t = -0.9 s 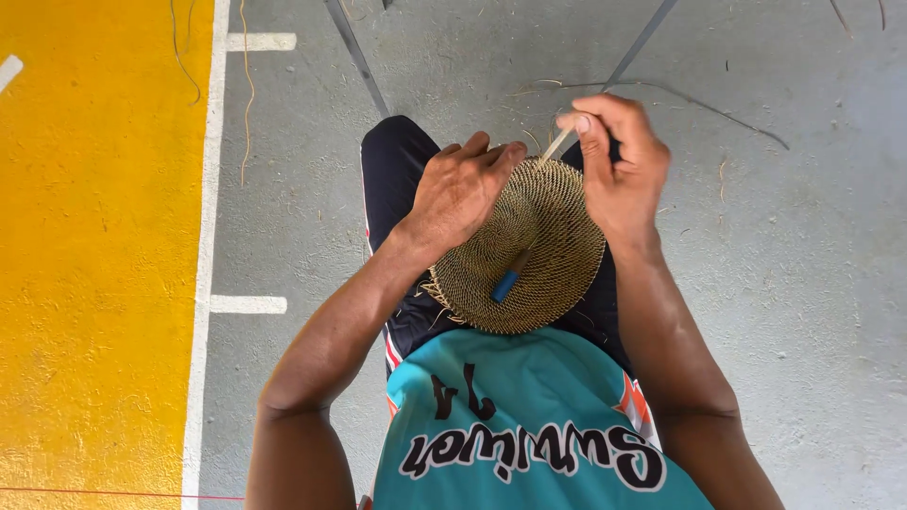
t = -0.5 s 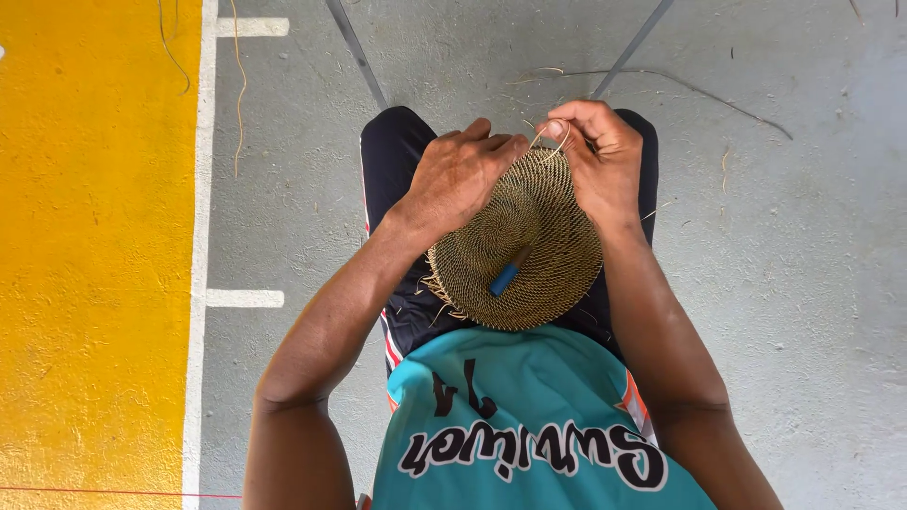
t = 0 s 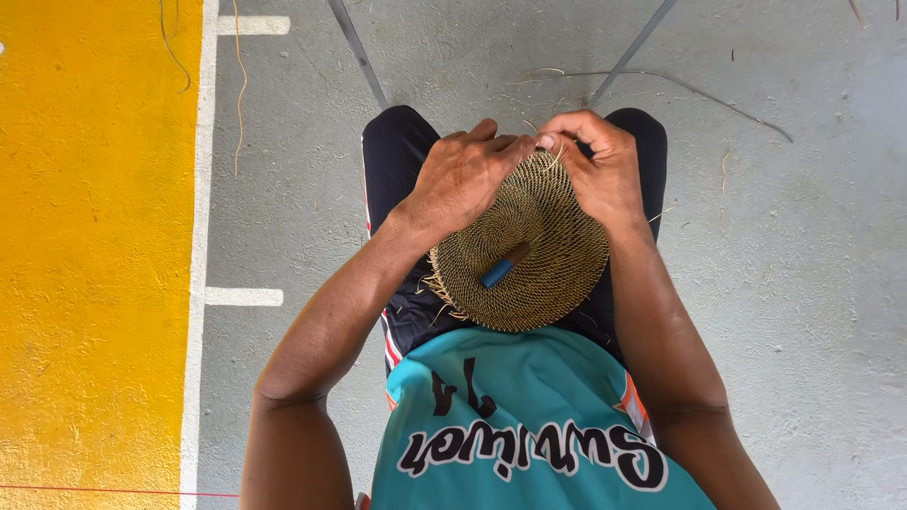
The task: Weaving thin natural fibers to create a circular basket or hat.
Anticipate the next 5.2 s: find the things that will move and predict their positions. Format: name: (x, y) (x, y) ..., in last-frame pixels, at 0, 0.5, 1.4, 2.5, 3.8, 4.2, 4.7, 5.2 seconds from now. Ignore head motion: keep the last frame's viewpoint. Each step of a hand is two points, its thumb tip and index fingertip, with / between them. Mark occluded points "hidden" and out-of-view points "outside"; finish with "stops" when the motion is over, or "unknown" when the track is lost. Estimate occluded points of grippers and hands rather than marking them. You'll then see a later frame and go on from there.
thin pale weaving fiber strand: (556, 154) (549, 149) (546, 165) (567, 161) stops
left hand: (505, 163)/(528, 141) (509, 160)/(530, 141) (523, 165)/(544, 147) (525, 163)/(546, 145) (519, 159)/(540, 132) (520, 161)/(537, 127) (523, 163)/(540, 132) (526, 165)/(537, 133)
right hand: (543, 135)/(544, 131) (537, 166)/(545, 152) (548, 171)/(550, 157) (570, 138)/(571, 120) (561, 138)/(565, 133) (551, 145)/(558, 137) (558, 140)/(569, 131) (554, 144)/(565, 128)

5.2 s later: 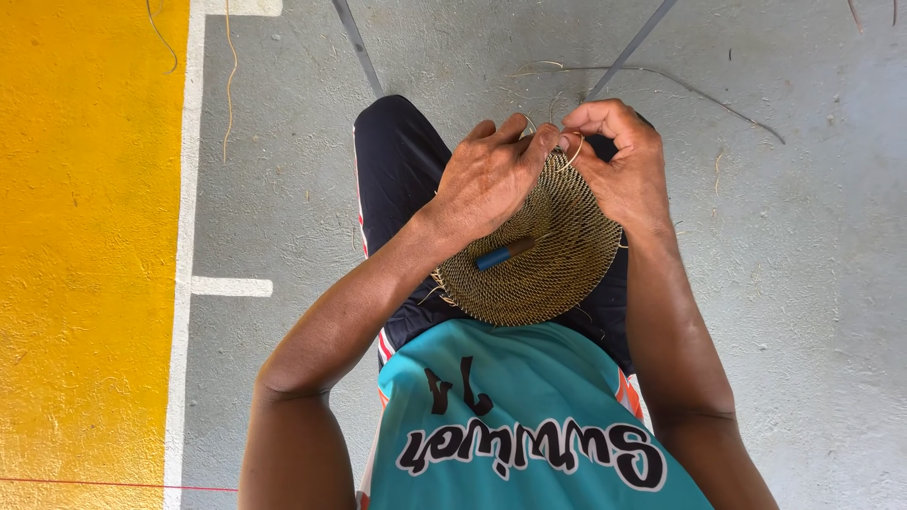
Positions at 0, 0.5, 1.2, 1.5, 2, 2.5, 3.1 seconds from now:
left hand: (530, 159)/(544, 126) (529, 156)/(543, 127) (530, 173)/(541, 152) (530, 173)/(542, 151) (527, 157)/(544, 136) stops
right hand: (560, 139)/(571, 122) (556, 141)/(563, 124) (559, 148)/(570, 121) (556, 151)/(569, 125) (562, 138)/(558, 134) (575, 156)/(580, 140) (547, 168)/(565, 156)

